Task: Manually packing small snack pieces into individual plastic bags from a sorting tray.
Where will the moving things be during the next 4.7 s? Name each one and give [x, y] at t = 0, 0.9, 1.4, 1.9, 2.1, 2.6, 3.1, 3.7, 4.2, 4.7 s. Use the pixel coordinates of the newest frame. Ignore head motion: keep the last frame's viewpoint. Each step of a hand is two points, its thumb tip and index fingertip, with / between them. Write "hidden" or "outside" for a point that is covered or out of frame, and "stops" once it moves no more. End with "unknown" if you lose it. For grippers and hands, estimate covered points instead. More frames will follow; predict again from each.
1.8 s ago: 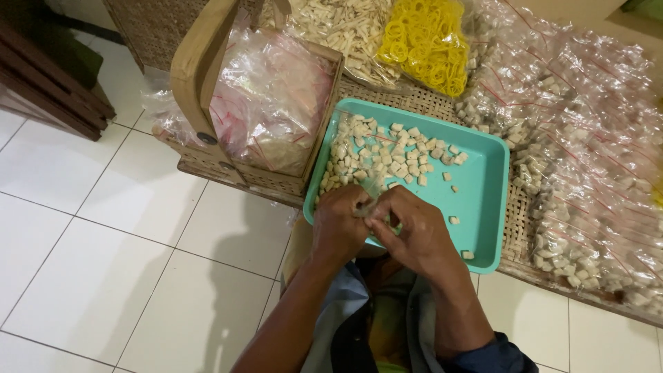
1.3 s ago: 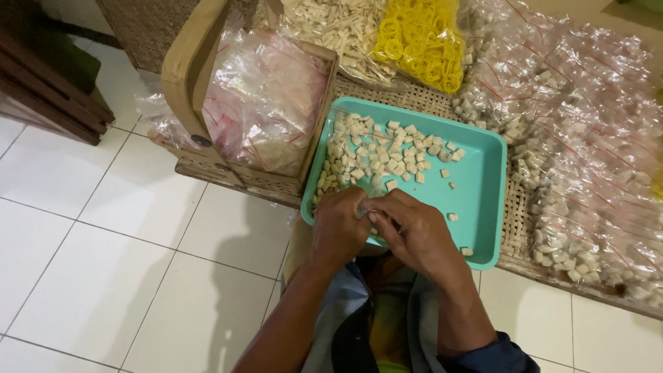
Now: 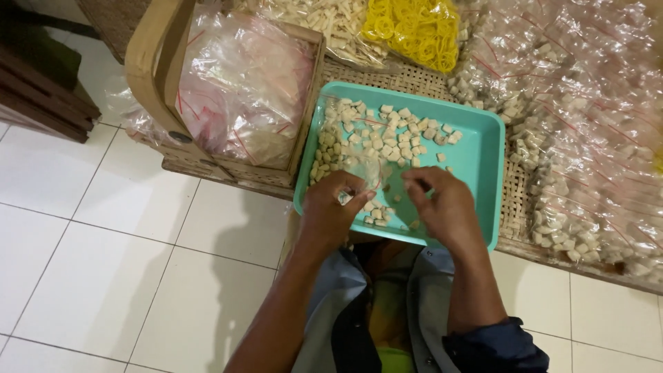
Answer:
clear plastic bag: [360, 166] [360, 166] [359, 167] [371, 164] [373, 158] [365, 158] [361, 161] [354, 158] [349, 157] [346, 157]
left hand: [371, 195]/[364, 189] [367, 191]/[361, 185] [369, 195]/[368, 190] [373, 199]/[374, 197] [369, 194]/[367, 202] [348, 184]/[346, 194] [354, 184]/[353, 188] [351, 189]/[356, 193] [331, 178]/[335, 180] [330, 179]/[334, 180]
right hand: [408, 188]/[404, 177] [380, 196]/[388, 191] [379, 181]/[387, 181] [390, 183]/[396, 167] [389, 190]/[393, 166] [390, 197]/[389, 192] [385, 206]/[380, 200] [372, 187]/[370, 182] [374, 187]/[366, 182] [355, 207]/[359, 209]

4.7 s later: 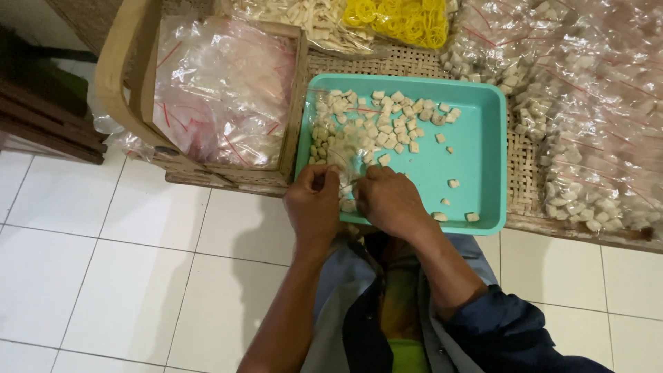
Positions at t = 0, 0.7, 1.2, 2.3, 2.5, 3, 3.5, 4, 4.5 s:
left hand: [330, 172]/[334, 173] [344, 177]/[350, 180] [326, 167]/[332, 168] [339, 171]/[344, 175] [347, 174]/[351, 179] [346, 174]/[350, 179] [335, 171]/[340, 176] [345, 176]/[350, 179] [349, 177]/[355, 184]
right hand: [361, 197]/[366, 198] [362, 172]/[360, 166] [369, 175]/[365, 174] [366, 172]/[366, 165] [364, 174]/[365, 165] [369, 169]/[371, 171] [367, 208]/[369, 198] [377, 171]/[378, 163] [362, 178]/[365, 171]

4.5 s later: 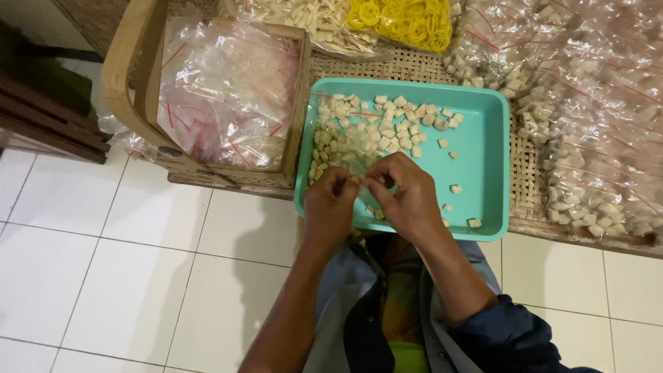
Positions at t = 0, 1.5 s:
right hand: [365, 181]/[368, 175] [416, 164]/[416, 158]

